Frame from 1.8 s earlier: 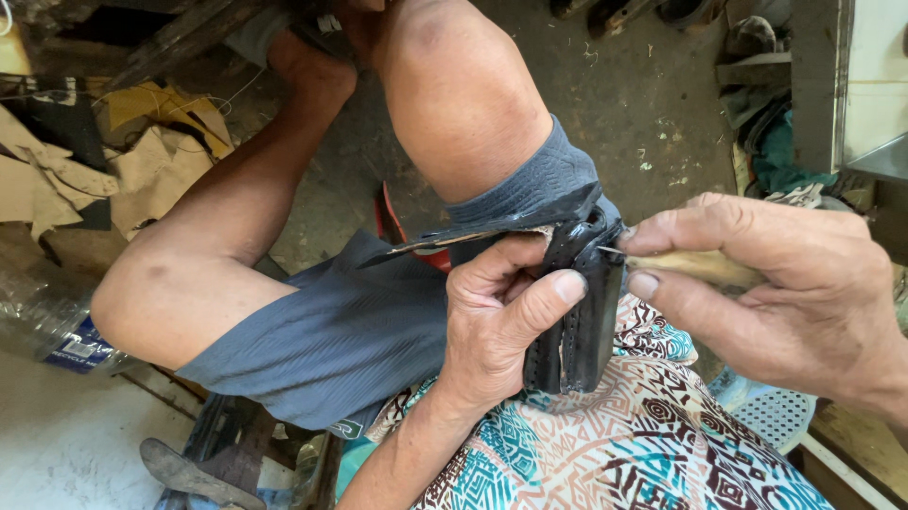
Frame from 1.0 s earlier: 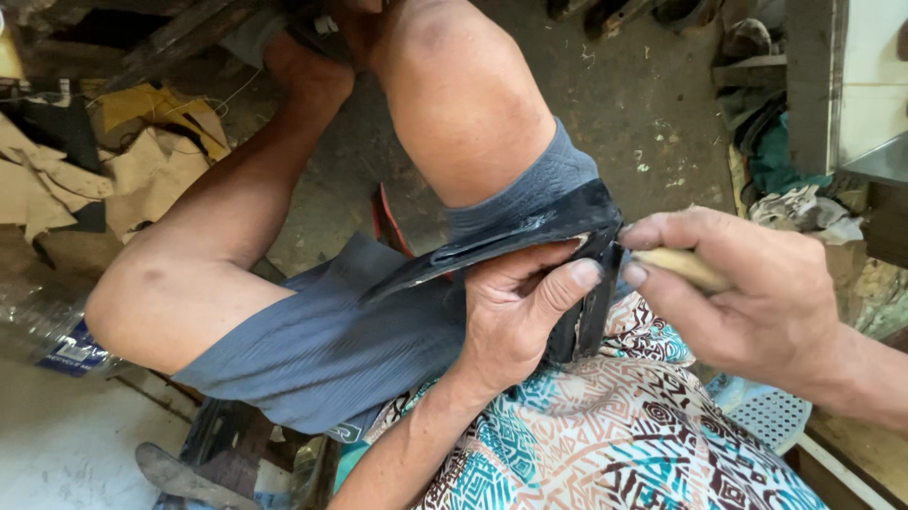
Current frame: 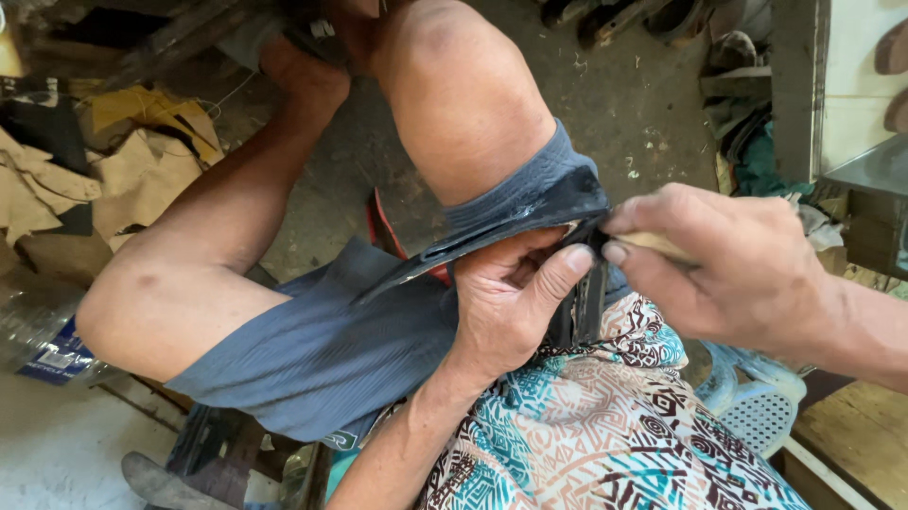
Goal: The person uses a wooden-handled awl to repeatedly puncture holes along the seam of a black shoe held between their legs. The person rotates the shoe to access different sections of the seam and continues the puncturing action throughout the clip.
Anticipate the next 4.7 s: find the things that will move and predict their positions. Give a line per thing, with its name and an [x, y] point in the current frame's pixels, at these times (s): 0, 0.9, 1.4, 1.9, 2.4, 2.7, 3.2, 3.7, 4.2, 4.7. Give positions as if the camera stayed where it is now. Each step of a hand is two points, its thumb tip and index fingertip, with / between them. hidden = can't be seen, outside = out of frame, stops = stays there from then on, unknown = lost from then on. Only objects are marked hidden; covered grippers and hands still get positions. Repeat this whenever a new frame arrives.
black stitched leather pouch: [577, 241] [576, 245] [579, 247] [581, 255] [580, 251] [583, 259] [526, 258] [520, 272] [513, 280] [517, 291]
wooden-handled awl: [655, 245] [662, 253] [660, 260] [673, 247] [660, 247] [710, 235] [665, 302] [656, 298] [638, 297] [621, 302]
left hand: [581, 258]/[574, 241] [586, 263]/[573, 241] [586, 268]/[576, 239] [602, 271]/[598, 237] [602, 264]/[595, 239] [597, 283]/[586, 250] [519, 321]/[514, 268] [470, 364]/[477, 328] [443, 332]/[427, 296] [462, 342]/[459, 319]
right hand: [617, 248]/[624, 221] [624, 232]/[637, 225] [623, 240]/[638, 225] [635, 270]/[640, 245] [658, 262]/[623, 242] [697, 256]/[661, 217] [572, 350]/[623, 254] [557, 302]/[602, 246] [554, 301]/[569, 242] [566, 311]/[545, 237]

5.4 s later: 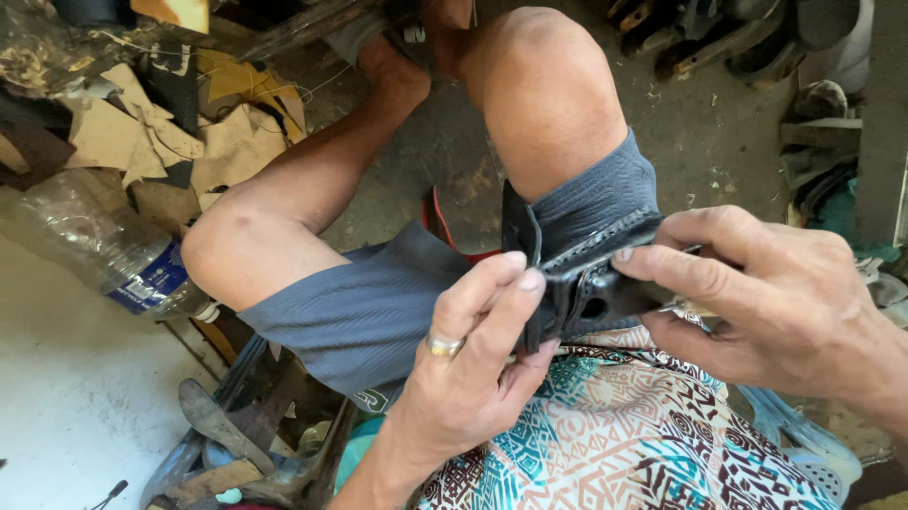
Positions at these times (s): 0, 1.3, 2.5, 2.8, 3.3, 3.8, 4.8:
black stitched leather pouch: [585, 279] [610, 271] [621, 283] [620, 285] [643, 304] [645, 310] [491, 256]
wooden-handled awl: [688, 306] [720, 296] [726, 259] [717, 253] [756, 241] [753, 245] [700, 297]
left hand: [544, 337]/[529, 287] [556, 340]/[578, 299] [553, 351]/[592, 315] [551, 353]/[588, 312] [589, 365]/[625, 370] [588, 330]/[583, 285] [473, 322]/[402, 165]
right hand: [648, 301]/[628, 252] [664, 287]/[666, 245] [679, 272]/[676, 243] [680, 272]/[660, 238] [727, 269]/[689, 250] [704, 282]/[690, 257] [619, 329]/[634, 257]

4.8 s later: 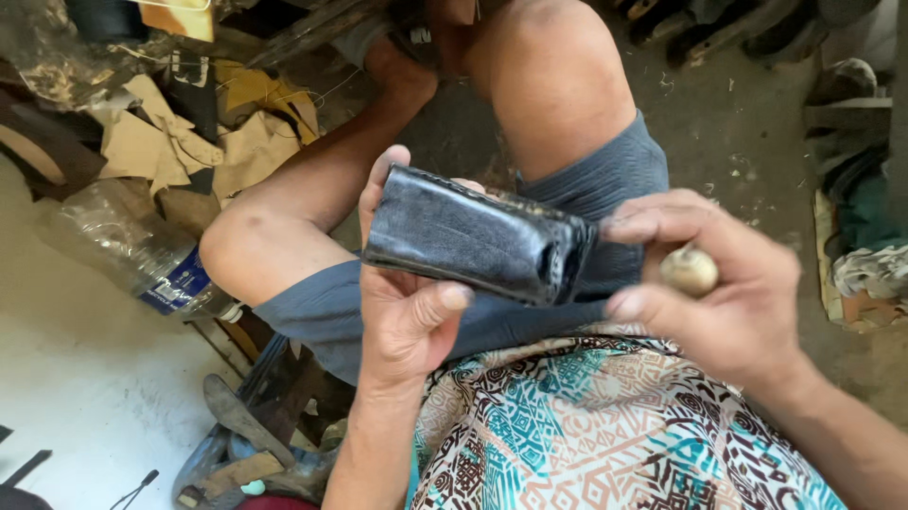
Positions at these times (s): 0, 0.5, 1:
black stitched leather pouch: [480, 237] [512, 234] [518, 228]
wooden-handled awl: [688, 271] [648, 254] [641, 238]
left hand: [460, 297]/[395, 154] [500, 288]/[438, 174] [530, 282]/[516, 248]
right hand: [609, 305]/[623, 234] [568, 306]/[596, 208] [575, 291]/[592, 217]

